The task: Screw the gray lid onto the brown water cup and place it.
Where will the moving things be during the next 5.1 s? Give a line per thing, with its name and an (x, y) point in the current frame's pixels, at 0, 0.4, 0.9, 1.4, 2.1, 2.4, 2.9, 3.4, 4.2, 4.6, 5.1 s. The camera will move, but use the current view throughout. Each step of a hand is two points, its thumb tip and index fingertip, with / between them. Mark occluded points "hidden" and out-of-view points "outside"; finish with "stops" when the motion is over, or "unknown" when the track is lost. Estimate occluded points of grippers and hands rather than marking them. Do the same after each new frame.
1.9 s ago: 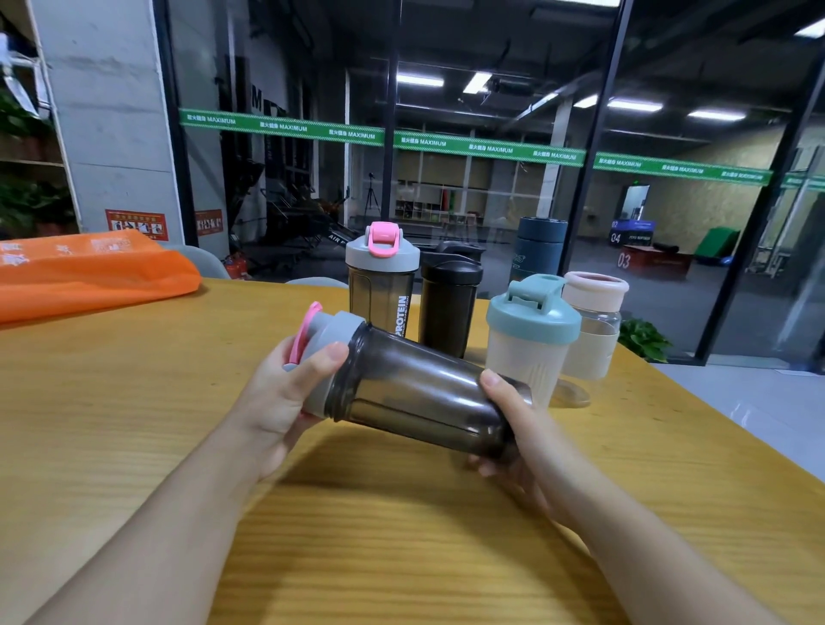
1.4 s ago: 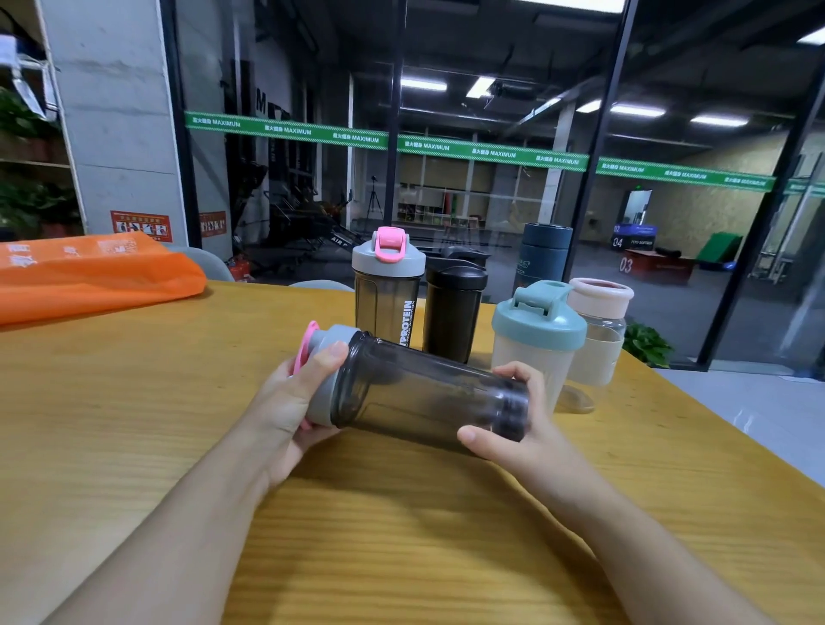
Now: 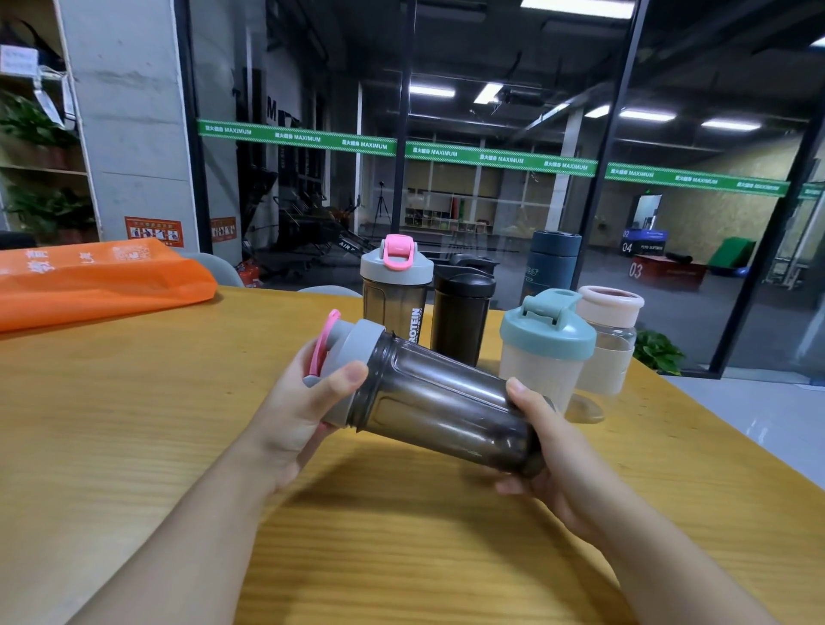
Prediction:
brown shaker cup with gray and pink lid: (432, 399) (431, 405) (427, 396) (431, 394) (423, 394) (425, 391) (438, 394) (475, 422) (486, 428) stops
left hand: (365, 380)/(356, 323) (371, 394)/(364, 323) (358, 375)/(349, 311) (357, 368)/(350, 316) (349, 360)/(355, 335) (351, 370)/(360, 333) (369, 392)/(354, 307) (396, 449)/(409, 360) (419, 422)/(421, 361) (417, 401)/(413, 381) (426, 412)/(421, 361)
right hand: (501, 384)/(486, 394) (508, 385)/(476, 419) (531, 431)/(474, 413) (530, 383)/(477, 419) (502, 441)/(480, 385) (507, 421)/(488, 385) (515, 394)/(490, 399) (535, 444)/(539, 405) (546, 430)/(539, 408) (547, 449)/(562, 404) (548, 428)/(548, 396)

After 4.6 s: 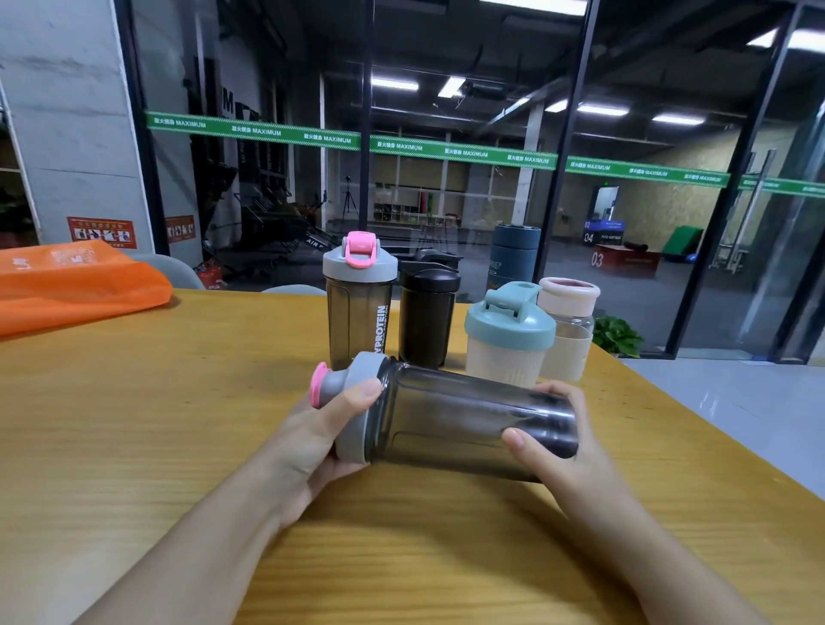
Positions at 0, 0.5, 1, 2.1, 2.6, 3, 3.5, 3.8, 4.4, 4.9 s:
brown shaker cup with gray and pink lid: (449, 420) (450, 418) (450, 421) (448, 415) (426, 403) (421, 403) (431, 413) (434, 415) (425, 409) (432, 414)
left hand: (381, 400)/(380, 380) (391, 411)/(387, 359) (398, 424)/(389, 357) (378, 403)/(377, 364) (366, 378)/(352, 363) (349, 370)/(339, 350) (368, 390)/(358, 357) (378, 406)/(375, 356) (353, 374)/(340, 355) (364, 379)/(345, 357)
right hand: (511, 440)/(525, 395) (511, 419)/(511, 387) (523, 403)/(509, 414) (552, 381)/(508, 433) (507, 429)/(517, 360) (512, 449)/(520, 365) (525, 393)/(533, 436) (537, 394)/(513, 436) (482, 479)/(508, 381) (508, 436)/(509, 392)

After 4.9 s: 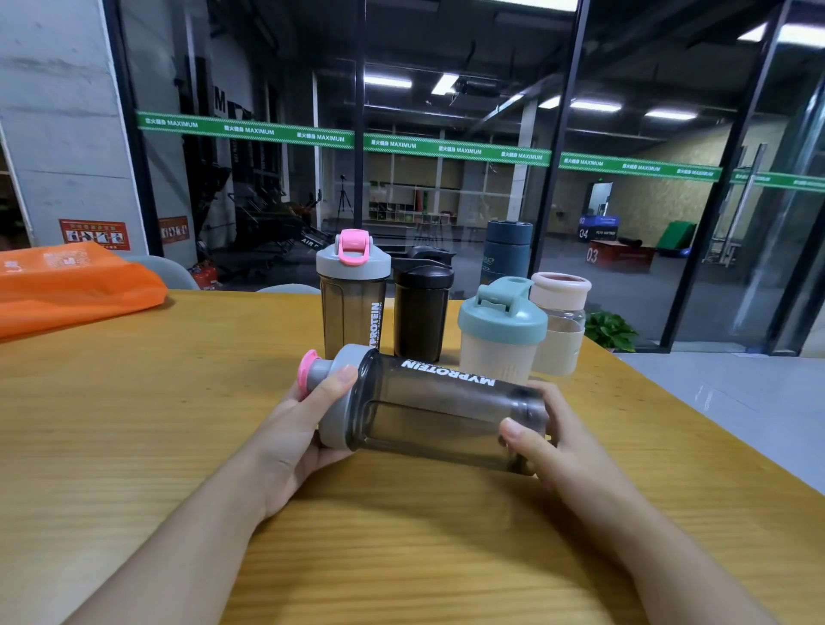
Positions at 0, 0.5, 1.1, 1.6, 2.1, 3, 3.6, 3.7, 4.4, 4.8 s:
brown shaker cup with gray and pink lid: (425, 408) (422, 408) (419, 403) (423, 407) (411, 397) (429, 404) (429, 406) (428, 404) (429, 397) (467, 362)
left hand: (357, 375)/(339, 354) (359, 383)/(350, 354) (351, 365)/(350, 363) (356, 387)/(350, 350) (345, 373)/(336, 347) (360, 378)/(342, 352) (363, 390)/(335, 345) (361, 391)/(331, 341) (374, 378)/(339, 330) (455, 317)/(393, 260)
right hand: (500, 428)/(502, 386) (499, 402)/(495, 413) (492, 443)/(506, 372) (510, 399)/(490, 428) (494, 410)/(486, 396) (514, 434)/(509, 385) (508, 404)/(510, 419) (503, 402)/(505, 420) (494, 458)/(501, 411) (517, 442)/(521, 405)

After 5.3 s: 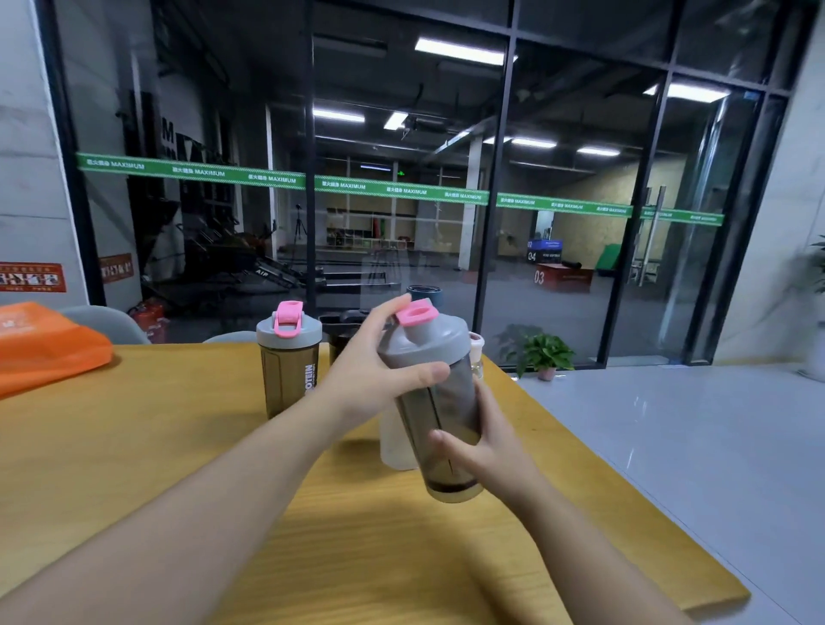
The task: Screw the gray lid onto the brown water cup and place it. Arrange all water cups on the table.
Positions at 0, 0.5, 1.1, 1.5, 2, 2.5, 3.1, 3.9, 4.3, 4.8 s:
brown shaker cup with gray and pink lid: (436, 402) (497, 381) (520, 391) (515, 396) (515, 399) (511, 402) (503, 408) stops
clear bottle with pale pink lid and sleeve: (474, 367) (474, 367) (459, 382) (458, 382) (458, 316) (414, 266) (346, 400) (348, 443) stops
left hand: (443, 367)/(413, 291) (467, 325)/(438, 281) (478, 351)/(469, 323) (483, 351)/(462, 341) (473, 272)/(444, 251) (427, 183)/(387, 170) (372, 346)/(351, 304) (369, 400)/(372, 357) (369, 407)/(375, 369) (429, 340)/(406, 326)
right hand: (425, 434)/(441, 373) (464, 407)/(515, 369) (485, 400)/(538, 385) (490, 412)/(530, 387) (487, 413)/(531, 389) (485, 419)/(530, 393) (477, 429)/(525, 399) (477, 431)/(525, 397) (502, 411)/(539, 377) (460, 327)/(462, 324)

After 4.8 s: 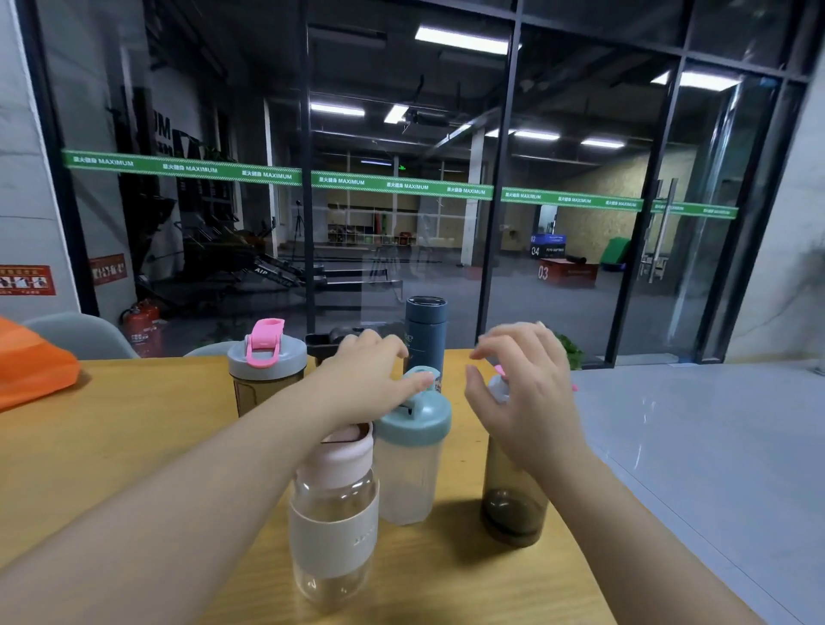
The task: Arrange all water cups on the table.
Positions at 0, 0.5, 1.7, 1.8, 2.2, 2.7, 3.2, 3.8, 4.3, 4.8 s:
brown shaker cup with gray and pink lid: (268, 396) (268, 396) (268, 396) (268, 396) (268, 396) (268, 396) (269, 403) (273, 406) (298, 299) (407, 282)
dark blue thermos: (424, 345) (423, 350) (472, 385) (474, 390) (476, 399) (475, 402) stops
left hand: (434, 373)/(406, 352) (433, 395)/(408, 397) (411, 390)/(398, 393) (411, 390)/(400, 391) (427, 382)/(402, 368) (366, 319)/(359, 309) (297, 340)/(274, 318) (274, 332)/(256, 310) (300, 223)/(285, 188) (374, 146)/(358, 117)
right hand: (474, 362)/(477, 356) (423, 325)/(420, 287) (467, 325)/(451, 309) (469, 330)/(451, 314) (476, 334)/(455, 319) (481, 339)/(457, 324) (453, 327)/(458, 296) (432, 314)/(438, 280) (393, 257)/(418, 221) (451, 190)/(401, 224)

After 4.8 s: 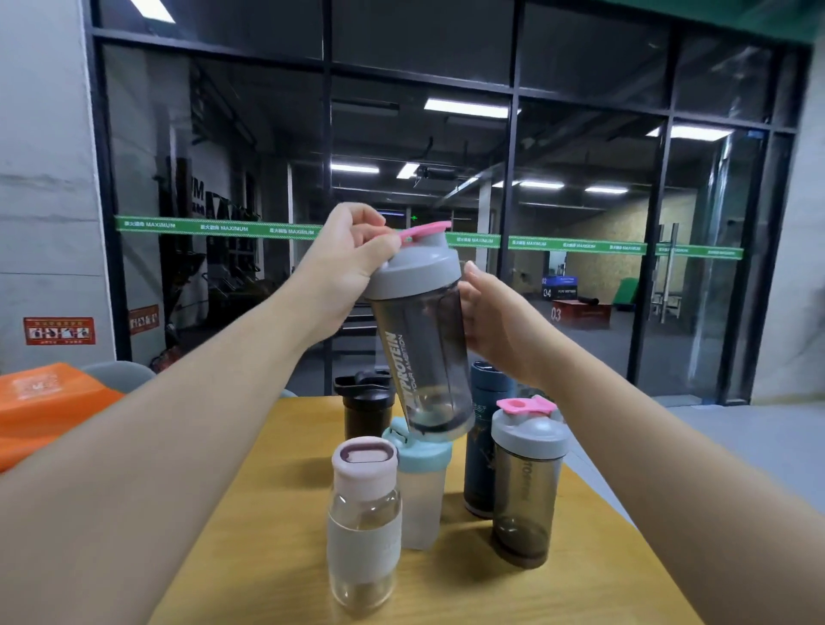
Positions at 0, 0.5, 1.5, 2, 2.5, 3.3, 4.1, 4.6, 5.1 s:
brown shaker cup with gray and pink lid: (423, 335) (490, 393) (563, 524) (575, 533) (583, 544) (571, 540) stops
left hand: (398, 241)/(387, 224) (439, 294)/(455, 273) (583, 437)/(553, 428) (583, 452)/(569, 431) (583, 455)/(583, 435) (492, 394)/(501, 383) (423, 428)/(422, 412) (394, 486)/(412, 437) (420, 487)/(409, 449)
right hand: (453, 269)/(417, 291) (494, 373)/(467, 348) (517, 521)/(579, 450) (524, 527)/(609, 472) (615, 516)/(628, 467) (513, 398)/(507, 386) (487, 399)/(488, 399) stops

